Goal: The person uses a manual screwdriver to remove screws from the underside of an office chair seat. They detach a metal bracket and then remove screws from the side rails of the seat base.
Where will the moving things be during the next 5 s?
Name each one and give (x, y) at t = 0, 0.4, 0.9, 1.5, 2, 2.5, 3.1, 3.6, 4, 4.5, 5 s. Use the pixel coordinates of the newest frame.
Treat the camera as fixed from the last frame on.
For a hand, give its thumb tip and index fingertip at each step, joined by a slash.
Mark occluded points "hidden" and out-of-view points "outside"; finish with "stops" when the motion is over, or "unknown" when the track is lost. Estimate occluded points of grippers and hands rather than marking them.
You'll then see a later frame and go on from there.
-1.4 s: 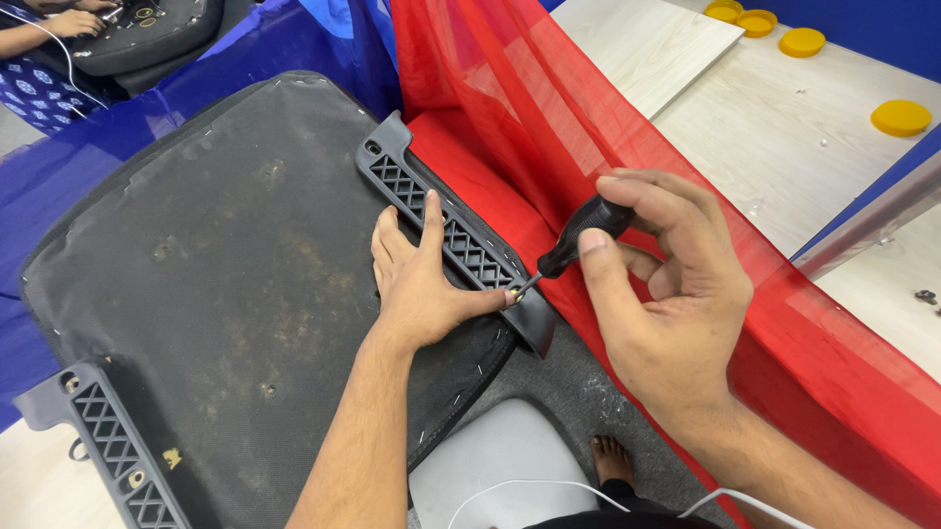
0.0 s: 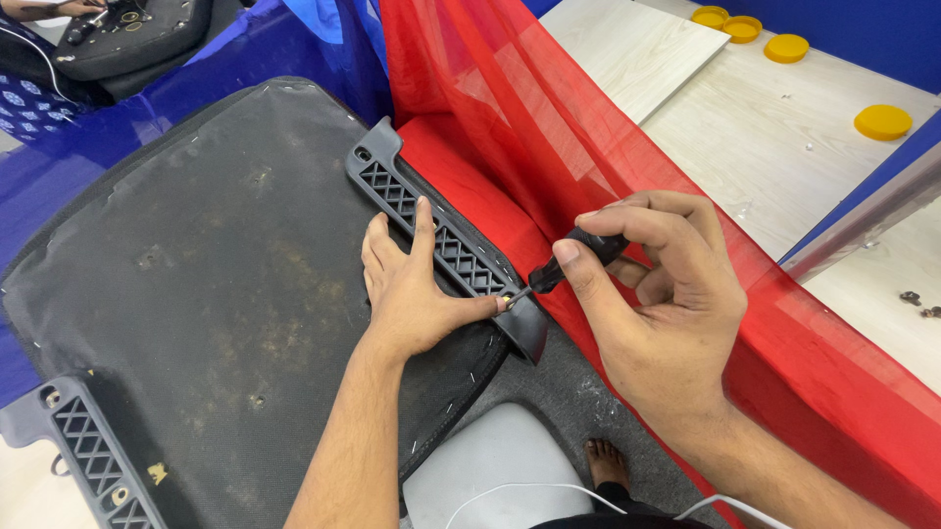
black-handled screwdriver: (566, 260) (560, 256) (552, 254) (554, 262) (552, 267) (554, 256) (548, 255) (549, 258) (550, 267) stops
right hand: (570, 248)/(586, 224) (576, 257)/(578, 210) (564, 259)/(572, 203) (554, 265)/(563, 224) (552, 265)/(561, 222) (573, 266)/(576, 215) (567, 264)/(566, 215) (560, 256)/(565, 211) (548, 261)/(558, 227) (545, 270)/(562, 231) (543, 274)/(567, 232)

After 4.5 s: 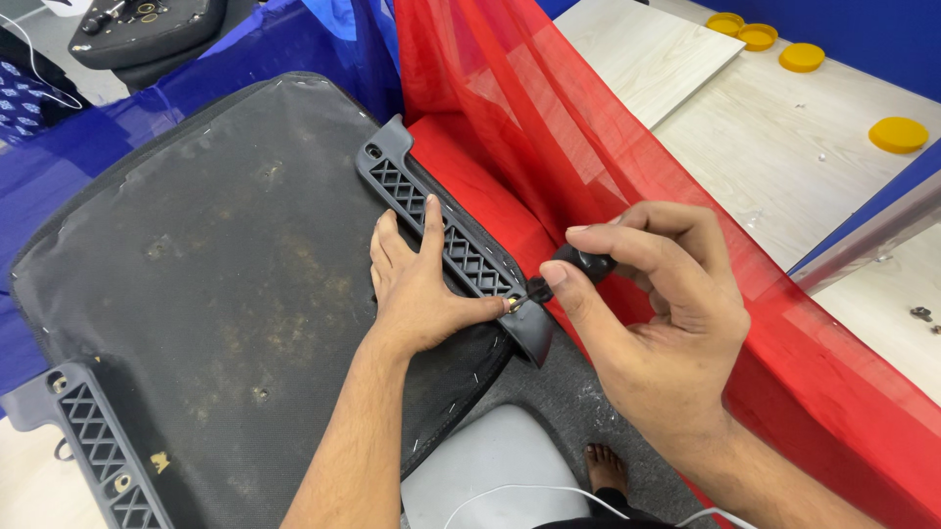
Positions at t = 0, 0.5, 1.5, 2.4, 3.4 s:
black-handled screwdriver: (563, 273) (567, 274) (564, 269) (676, 223) (820, 434)
left hand: (511, 315)/(425, 200) (511, 315)/(426, 201) (508, 315)/(425, 201) (506, 312)/(427, 199) (640, 349)/(639, 315)
right hand: (559, 275)/(579, 236) (557, 279)/(583, 237) (585, 271)/(591, 228) (784, 192)/(802, 158) (876, 454)/(838, 443)

